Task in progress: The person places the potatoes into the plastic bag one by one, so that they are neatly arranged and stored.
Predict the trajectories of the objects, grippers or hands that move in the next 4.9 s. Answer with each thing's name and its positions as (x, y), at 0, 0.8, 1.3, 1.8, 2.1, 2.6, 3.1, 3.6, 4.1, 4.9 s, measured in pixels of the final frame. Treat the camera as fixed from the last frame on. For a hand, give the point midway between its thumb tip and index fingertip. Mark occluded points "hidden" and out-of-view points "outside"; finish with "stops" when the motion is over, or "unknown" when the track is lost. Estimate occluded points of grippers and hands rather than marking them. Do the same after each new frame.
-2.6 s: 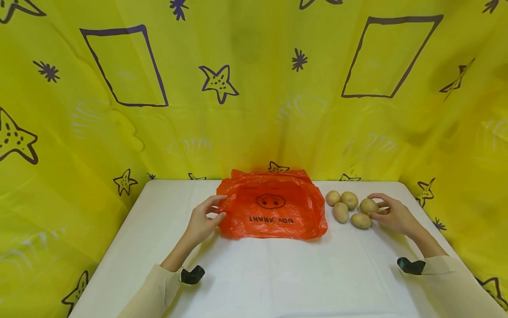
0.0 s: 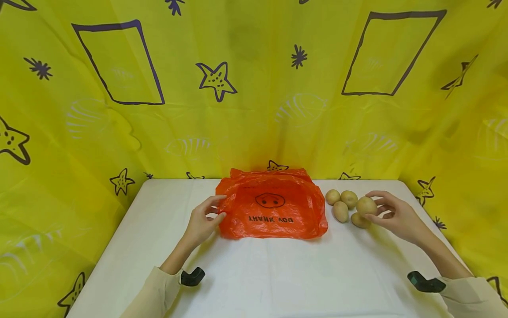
small yellow potato: (367, 207) (352, 207) (339, 208) (323, 208) (312, 209) (293, 210) (275, 211) (264, 209) (258, 210) (253, 205)
right hand: (371, 207) (357, 208) (343, 210) (327, 211) (317, 211) (298, 211) (278, 213) (266, 211) (259, 210) (255, 204)

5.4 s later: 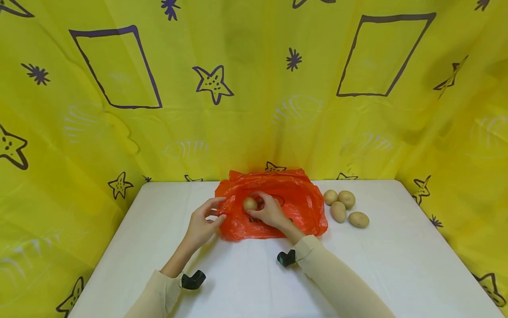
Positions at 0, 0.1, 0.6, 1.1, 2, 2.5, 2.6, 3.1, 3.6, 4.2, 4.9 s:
right hand: (252, 204) (252, 204) (252, 204) (252, 204) (253, 207) (254, 210) (254, 211) (256, 214) (259, 217) (271, 216) (299, 202)

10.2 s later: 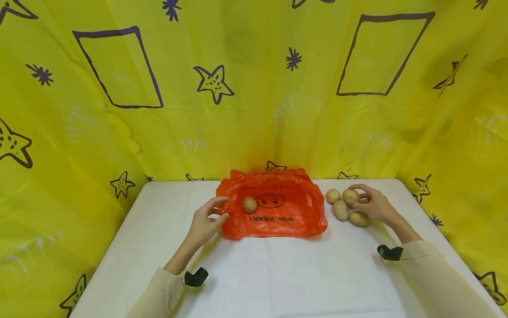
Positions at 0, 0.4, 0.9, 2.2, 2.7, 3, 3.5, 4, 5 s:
small yellow potato: (351, 197) (353, 196) (355, 195) (350, 200) (347, 205) (343, 208) (336, 209) (323, 210) (287, 208)
right hand: (354, 196) (356, 196) (359, 194) (353, 202) (350, 206) (347, 209) (341, 211) (327, 212) (290, 211)

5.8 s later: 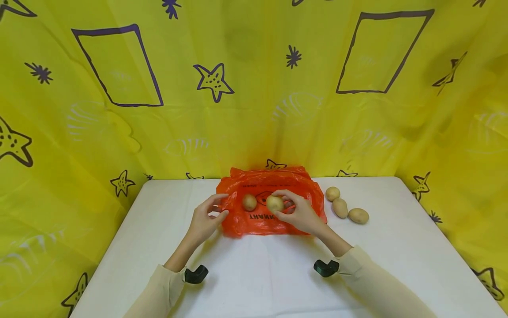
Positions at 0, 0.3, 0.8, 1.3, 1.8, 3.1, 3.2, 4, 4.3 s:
small yellow potato: (275, 204) (270, 203) (269, 201) (265, 200) stops
right hand: (276, 206) (272, 205) (270, 202) (266, 200) (266, 199) (265, 199) (266, 199) (267, 205) (266, 208)

